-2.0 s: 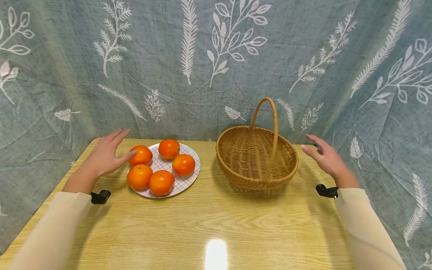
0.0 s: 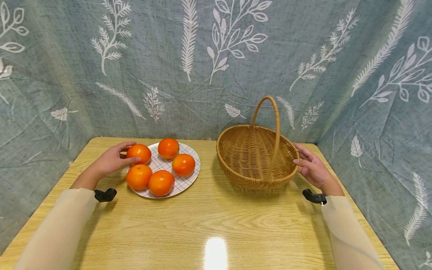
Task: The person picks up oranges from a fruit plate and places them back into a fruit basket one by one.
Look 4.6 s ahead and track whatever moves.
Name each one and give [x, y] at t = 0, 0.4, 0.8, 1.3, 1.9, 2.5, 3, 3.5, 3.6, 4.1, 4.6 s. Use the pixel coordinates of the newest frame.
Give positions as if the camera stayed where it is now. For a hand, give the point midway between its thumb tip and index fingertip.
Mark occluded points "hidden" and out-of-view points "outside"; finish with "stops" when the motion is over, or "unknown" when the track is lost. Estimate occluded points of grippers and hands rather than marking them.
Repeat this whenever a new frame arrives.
orange: [139, 154] [136, 154] [133, 150] [137, 145] [157, 138] [176, 137] [194, 136] [212, 135] [215, 135] [225, 135] [233, 137]
left hand: [134, 150] [132, 149] [128, 146] [131, 141] [151, 135] [169, 133] [186, 133] [203, 132] [206, 132] [216, 132] [224, 135]

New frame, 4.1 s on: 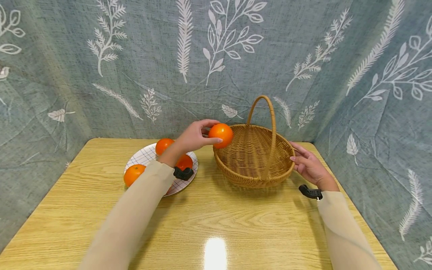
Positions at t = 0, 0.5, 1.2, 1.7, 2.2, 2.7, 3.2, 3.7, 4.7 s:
orange: [221, 136] [227, 136] [233, 145] [234, 151] [233, 157] [235, 158] [238, 156] stops
left hand: [213, 132] [221, 135] [231, 145] [234, 153] [231, 160] [232, 160] [231, 146] [212, 144] [155, 161]

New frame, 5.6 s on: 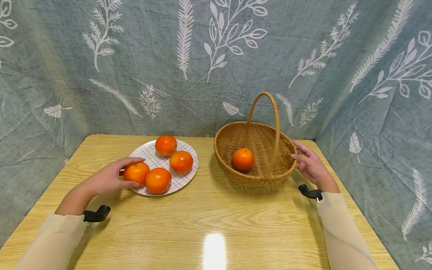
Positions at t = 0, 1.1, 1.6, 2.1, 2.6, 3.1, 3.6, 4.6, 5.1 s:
orange: [136, 173] [150, 147] [177, 137] [203, 129] [226, 127] [245, 128] [259, 130] [265, 140] [263, 148]
left hand: [137, 171] [147, 145] [172, 135] [197, 127] [220, 125] [237, 125] [251, 128] [258, 139] [255, 149]

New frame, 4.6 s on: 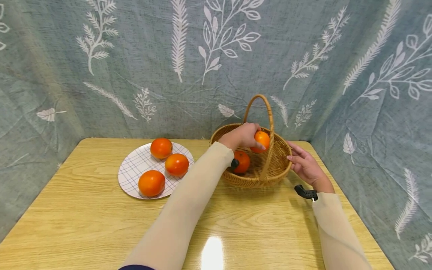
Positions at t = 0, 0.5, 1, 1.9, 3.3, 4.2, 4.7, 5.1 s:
orange: [260, 142] [259, 150] [256, 156] stops
orange: [152, 184] [152, 184] [152, 184] [152, 184] [152, 184] [153, 183] [156, 181] [163, 174]
left hand: [253, 140] [251, 151] [246, 155] [237, 133] [162, 167] [152, 178] [153, 176] [159, 170]

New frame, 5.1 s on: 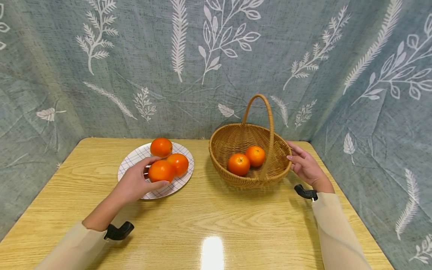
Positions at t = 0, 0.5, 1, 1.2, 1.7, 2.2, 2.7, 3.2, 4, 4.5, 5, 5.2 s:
orange: [162, 173] [177, 161] [192, 148] [198, 144] [212, 138] [225, 132] [238, 127] [248, 125] [246, 135] [241, 143] [240, 146] [238, 148]
left hand: [159, 169] [172, 157] [187, 145] [193, 142] [206, 136] [219, 131] [232, 126] [240, 125] [239, 134] [235, 143] stops

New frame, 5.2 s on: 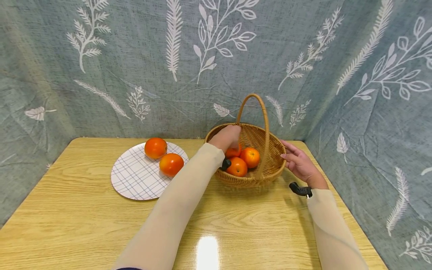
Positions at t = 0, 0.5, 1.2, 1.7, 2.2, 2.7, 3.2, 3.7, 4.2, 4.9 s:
orange: [171, 165] [171, 165] [171, 165] [171, 165] [171, 165] [170, 165] [173, 162] [183, 147] [202, 136] [234, 131]
left hand: [229, 142] [230, 136] [212, 132] [188, 140] [169, 154] [167, 161] [169, 160] [177, 145] [198, 135] [227, 129]

